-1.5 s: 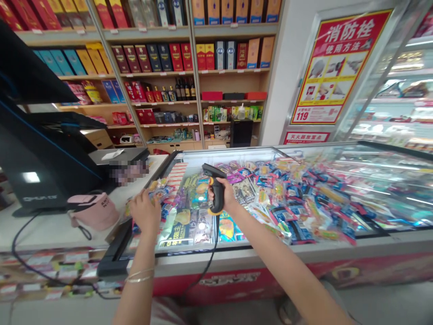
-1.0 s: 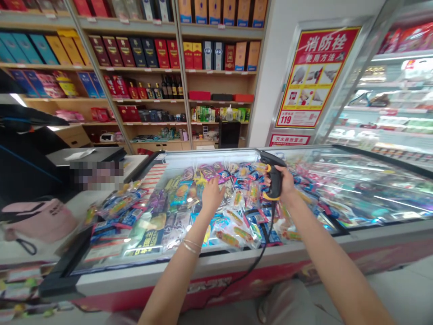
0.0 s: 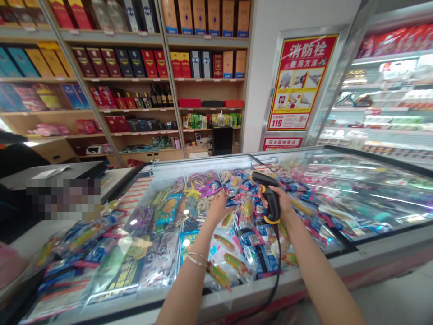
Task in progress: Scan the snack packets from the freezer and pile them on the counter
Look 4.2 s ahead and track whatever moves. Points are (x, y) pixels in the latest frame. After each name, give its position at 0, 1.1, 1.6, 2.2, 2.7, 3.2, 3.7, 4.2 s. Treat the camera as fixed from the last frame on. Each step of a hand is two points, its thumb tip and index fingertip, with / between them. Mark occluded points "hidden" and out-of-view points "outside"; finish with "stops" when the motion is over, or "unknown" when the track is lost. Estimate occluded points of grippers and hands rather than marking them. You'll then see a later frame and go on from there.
black and yellow barcode scanner: (271, 197) (269, 204) (269, 204) (263, 192) (151, 225) (142, 239) (147, 236) (206, 194)
blue and pink snack packet: (231, 196) (221, 186) (221, 185) (187, 180) (74, 219) (71, 233) (76, 229) hidden
left hand: (235, 207)/(229, 196) (214, 183)/(224, 184) (214, 184)/(223, 184) (188, 186)/(187, 182) (81, 222)/(61, 220) (78, 228)/(58, 226) (81, 229)/(65, 228) (118, 207)/(106, 198)
right hand: (269, 187)/(263, 189) (264, 195)/(257, 199) (265, 197)/(258, 200) (258, 178)/(252, 181) (145, 211)/(140, 220) (139, 225)/(134, 234) (143, 223)/(136, 233) (204, 181)/(198, 186)

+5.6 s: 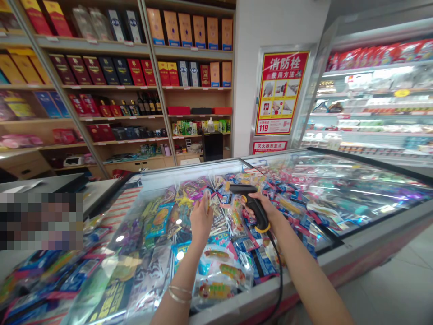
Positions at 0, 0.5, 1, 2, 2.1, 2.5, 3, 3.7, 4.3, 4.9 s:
black and yellow barcode scanner: hidden (256, 205) (256, 206) (257, 205) (259, 202) (242, 198) (130, 235) (129, 253) (129, 233) (237, 184)
small clear snack packet: (207, 196) (208, 196) (207, 196) (209, 198) (209, 198) (182, 194) (28, 237) (27, 266) hidden hidden
left hand: (209, 207)/(206, 194) (210, 204)/(207, 192) (210, 204)/(207, 191) (211, 204)/(210, 191) (211, 203)/(210, 190) (184, 203)/(181, 186) (44, 244)/(16, 232) (31, 255)/(29, 253) (50, 245)/(43, 232) (187, 191)/(184, 180)

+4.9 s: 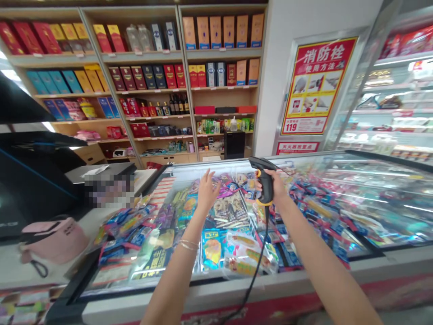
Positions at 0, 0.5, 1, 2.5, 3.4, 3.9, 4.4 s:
black and yellow barcode scanner: (266, 180) (276, 190) (276, 191) (270, 195) (187, 206) (177, 210) (169, 213)
purple and blue snack packet: hidden (232, 184) (235, 185) (226, 169) (111, 193) (118, 207) (115, 210)
left hand: (218, 183)/(216, 173) (231, 181)/(227, 176) (239, 186)/(232, 184) (227, 164)/(222, 166) (126, 194)/(117, 198) (121, 206)/(117, 204) (116, 206)/(112, 201)
right hand: (263, 171)/(257, 173) (272, 180)/(268, 181) (271, 180)/(269, 187) (265, 185)/(262, 191) (180, 192)/(178, 200) unknown

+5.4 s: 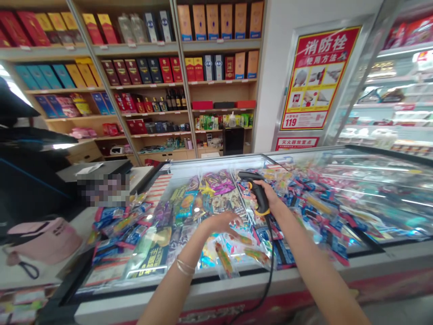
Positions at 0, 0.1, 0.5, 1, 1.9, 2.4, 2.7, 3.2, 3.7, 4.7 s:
black and yellow barcode scanner: (258, 191) (259, 191) (261, 193) (255, 205) (256, 207) (257, 207) (257, 207) (257, 207) stops
clear packet with yellow snack: (242, 239) (241, 239) (226, 202) (205, 187) (211, 189) stops
left hand: (241, 241)/(243, 230) (242, 244)/(242, 235) (223, 204)/(220, 206) (205, 190)/(202, 194) (211, 193)/(209, 198) stops
right hand: (253, 182)/(250, 187) (254, 182)/(251, 188) (256, 183)/(252, 189) (245, 198)/(245, 202) (245, 201)/(247, 203) (248, 201)/(248, 203) (248, 201)/(249, 204) (247, 201)/(247, 204) stops

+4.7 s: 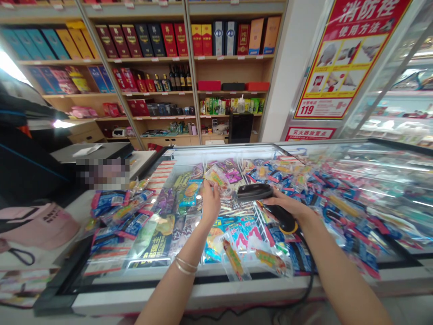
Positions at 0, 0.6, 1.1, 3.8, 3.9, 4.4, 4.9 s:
black and yellow barcode scanner: (272, 207) (273, 207) (273, 203) (133, 239) (135, 237) (159, 231) (158, 229)
clear packet with yellow snack: (218, 179) (217, 178) (217, 183) (83, 220) (83, 226) (86, 235) (88, 235)
left hand: (217, 183)/(215, 188) (217, 182)/(214, 187) (219, 183)/(216, 189) (90, 217)/(92, 217) (91, 223)/(93, 224) (98, 232)/(69, 234) (99, 229)/(88, 226)
right hand: (262, 201)/(262, 200) (261, 201)/(263, 204) (262, 197)/(263, 200) (117, 230)/(123, 233) (120, 228)/(123, 233) (152, 216)/(148, 226) (151, 215)/(148, 224)

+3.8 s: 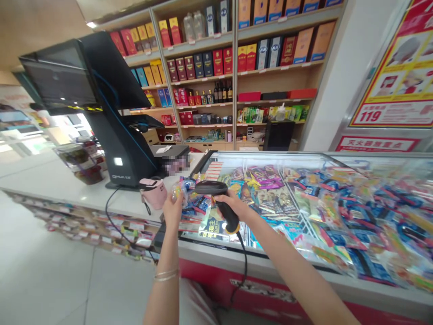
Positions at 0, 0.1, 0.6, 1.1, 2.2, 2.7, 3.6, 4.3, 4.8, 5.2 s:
black and yellow barcode scanner: (223, 206) (218, 207) (224, 211) (224, 209) (414, 206) (400, 215) (336, 205) (335, 209) (316, 195) (243, 194)
clear packet with yellow snack: (177, 192) (176, 197) (176, 203) (179, 203) (178, 209) stops
clear packet with yellow snack: hidden hidden hidden hidden (332, 208) (331, 206) (271, 171) (276, 170) (243, 169) (198, 180)
left hand: (181, 191)/(178, 193) (181, 195)/(178, 198) (183, 203)/(167, 201) (185, 201)/(176, 198) (326, 201)/(315, 191) (340, 223)/(319, 204) (274, 173)/(266, 173) (277, 173)/(265, 175) (244, 169)/(238, 161) (194, 178)/(198, 174)
right hand: (215, 197)/(214, 201) (211, 198)/(210, 203) (219, 199)/(217, 205) (219, 198)/(217, 203) (404, 190)/(392, 196) (394, 201)/(382, 206) (326, 193)/(321, 199) (324, 201)/(320, 204) (303, 183)/(302, 192) (237, 183)/(235, 189)

